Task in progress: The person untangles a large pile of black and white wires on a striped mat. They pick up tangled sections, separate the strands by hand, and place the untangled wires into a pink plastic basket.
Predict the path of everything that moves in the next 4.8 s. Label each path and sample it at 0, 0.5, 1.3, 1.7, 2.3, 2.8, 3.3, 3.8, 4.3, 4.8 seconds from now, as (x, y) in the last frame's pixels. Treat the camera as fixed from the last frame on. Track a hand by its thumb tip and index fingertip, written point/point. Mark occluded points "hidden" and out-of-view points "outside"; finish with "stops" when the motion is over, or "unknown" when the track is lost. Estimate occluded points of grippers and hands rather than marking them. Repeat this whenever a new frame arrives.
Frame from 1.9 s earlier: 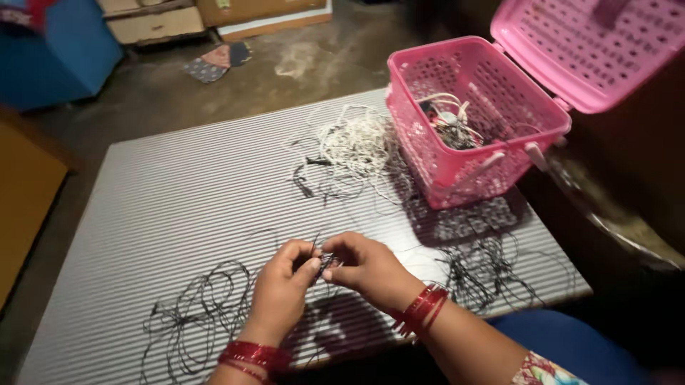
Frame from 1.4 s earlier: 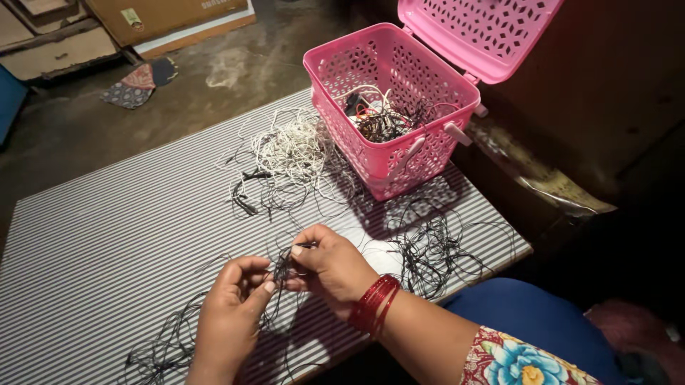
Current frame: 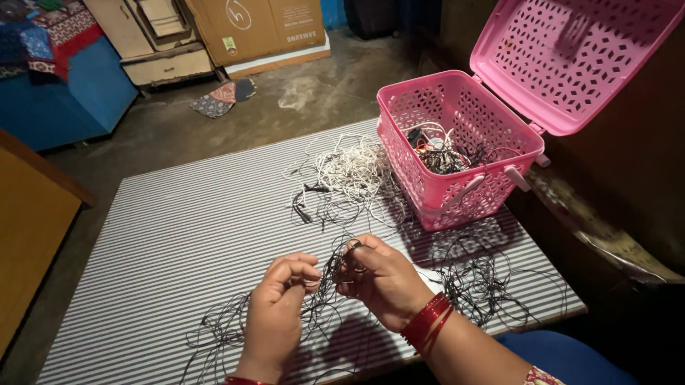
tangled black wire: (323, 291) (320, 286) (313, 289) (315, 286) (323, 303) (341, 289) (295, 293) (279, 299) (285, 295) (289, 295)
left hand: (307, 278)/(316, 273) (321, 279)/(314, 280) (296, 271)/(301, 274) (270, 266)/(281, 267) (296, 268)/(304, 272) (328, 293)/(331, 285) (206, 269)/(215, 268) (120, 283)/(123, 284) (352, 280)/(350, 265) (239, 263)/(247, 262)
right hand: (358, 249)/(351, 252) (358, 262)/(369, 233) (341, 275)/(341, 275) (360, 244)/(366, 254) (376, 244)/(375, 221) (359, 239)/(356, 250) (400, 214)/(395, 224) (397, 212)/(391, 219) (382, 220)/(376, 233) (397, 216)/(394, 228)

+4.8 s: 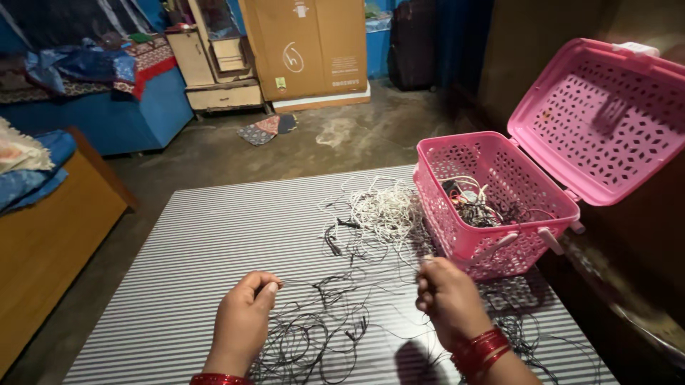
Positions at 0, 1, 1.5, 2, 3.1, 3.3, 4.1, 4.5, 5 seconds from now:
tangled black wire: (316, 326) (349, 335) (353, 331) (339, 321) (319, 337) (317, 338) (345, 319) (331, 325) (345, 342)
smaller black wire bundle: (516, 342) (516, 342) (516, 342) (516, 342) (516, 342) (516, 342) (516, 342) (433, 351) (429, 365)
left hand: (273, 287)/(279, 288) (322, 324)/(349, 305) (342, 314)/(344, 312) (303, 285)/(307, 287) (158, 279)/(167, 275) (200, 285)/(203, 276) (327, 281)/(331, 276) (305, 292)/(313, 288) (331, 298)/(345, 309)
right hand: (427, 263)/(423, 274) (376, 315)/(374, 307) (392, 312)/(390, 305) (401, 282)/(411, 278) (441, 259)/(436, 263) (433, 259)/(428, 270) (410, 272)/(407, 290) (421, 263)/(420, 276) (391, 284)/(386, 275)

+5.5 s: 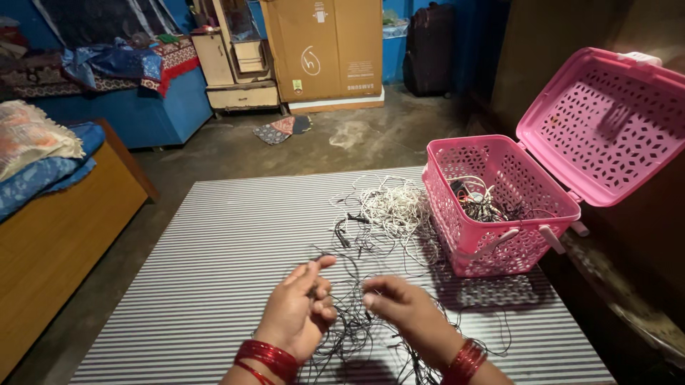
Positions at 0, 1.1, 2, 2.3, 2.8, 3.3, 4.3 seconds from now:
tangled black wire: (345, 326) (319, 324) (261, 356) (168, 232) (118, 303) (153, 301) (71, 356)
smaller black wire bundle: (423, 361) (374, 339) (370, 342) (365, 343) (365, 343) (365, 343) (343, 351)
left hand: (311, 263)/(332, 261) (220, 262)/(214, 270) (287, 298)/(286, 296) (159, 141)/(148, 132) (193, 201)/(192, 192) (345, 288)/(348, 235) (146, 173)/(150, 181)
right hand: (370, 298)/(365, 287) (464, 240)/(454, 232) (421, 252)/(415, 257) (420, 257)/(420, 257) (428, 167)/(427, 191) (351, 11)/(340, 56) (373, 253)/(384, 258)

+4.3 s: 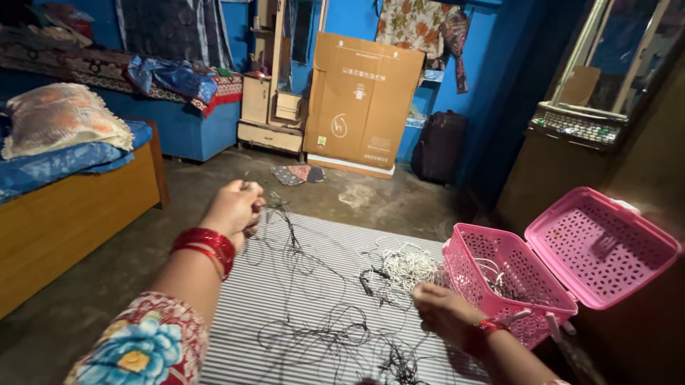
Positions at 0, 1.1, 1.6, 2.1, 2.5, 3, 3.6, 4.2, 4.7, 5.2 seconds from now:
tangled black wire: (305, 299) (293, 327) (308, 305) (308, 305) (308, 305) (295, 277) (289, 287) (288, 289) (287, 295) (300, 292)
smaller black wire bundle: (401, 364) (448, 361) (445, 352) stops
left hand: (258, 187)/(259, 194) (241, 248)/(242, 248) outside/(346, 355) (295, 362)/(291, 330) (289, 338)/(278, 314) (282, 333)/(272, 317) (293, 362)/(314, 344) (251, 321)/(252, 317) (216, 323)/(217, 321) (243, 333)/(250, 327)
right hand: (415, 295)/(423, 302) (503, 262)/(497, 264) outside outside/(452, 361) (417, 378)/(422, 368) outside/(351, 378) outside/(379, 364) outside/(375, 384) (389, 379)/(392, 377) (513, 334)/(512, 339)

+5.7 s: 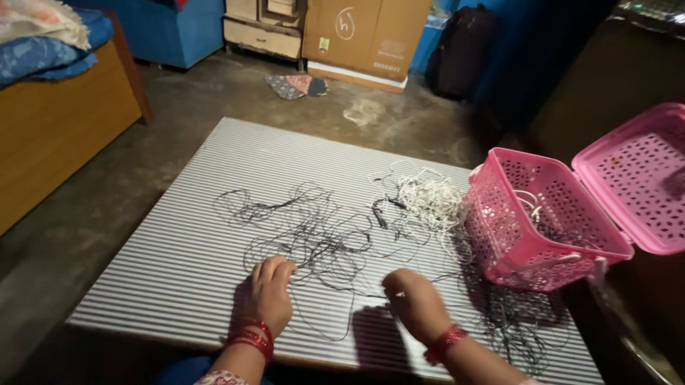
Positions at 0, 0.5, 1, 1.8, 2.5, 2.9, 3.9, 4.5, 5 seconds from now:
tangled black wire: (310, 237) (297, 233) (292, 233) (316, 214) (308, 261) (314, 259) (317, 265) (296, 279) (302, 266)
left hand: (281, 283)/(294, 270) (280, 280)/(290, 267) (266, 279)/(275, 256) (327, 145)/(324, 144) (339, 197)/(341, 203) (397, 231)/(405, 246) (280, 222)/(280, 223) (279, 216)/(280, 218) (264, 231)/(267, 232)
right hand: (387, 292)/(386, 285) (335, 286)/(338, 282) (387, 230)/(383, 230) (483, 212)/(485, 214) (465, 234)/(465, 232) (381, 258)/(372, 251) (462, 228)/(444, 244) (479, 224)/(458, 234) (543, 229)/(522, 228)

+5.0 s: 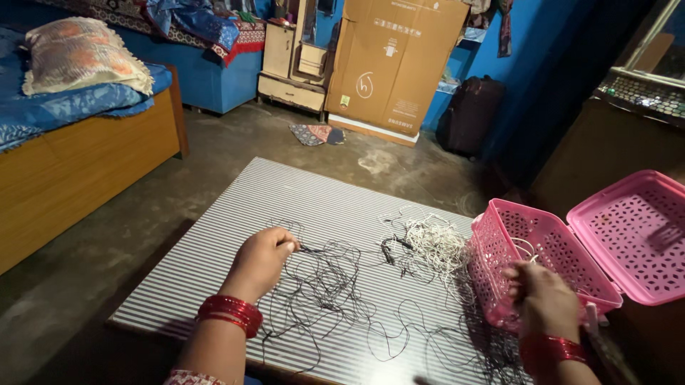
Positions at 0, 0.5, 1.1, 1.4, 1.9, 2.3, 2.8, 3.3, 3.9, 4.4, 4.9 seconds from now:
tangled black wire: (321, 280) (338, 292) (323, 275) (323, 278) (321, 274) (322, 278) (306, 275) (324, 273) (286, 278) (296, 297) (366, 340)
left hand: (291, 248)/(293, 249) (356, 261)/(356, 261) (402, 297)/(400, 294) (369, 278)/(366, 274) (317, 175)/(316, 179) (341, 266)/(339, 268) (390, 290)/(386, 286) (310, 272)/(307, 269) (305, 266)/(307, 270) (290, 250)/(286, 251) (390, 295)/(386, 287)
right hand: (537, 267)/(519, 266) (477, 286)/(472, 291) (411, 295)/(400, 297) (429, 284)/(425, 290) (509, 271)/(503, 277) (476, 324)/(478, 324) (400, 309)/(389, 295) (533, 264)/(520, 265) (553, 272)/(537, 273) (573, 281)/(560, 280) (396, 300)/(391, 292)

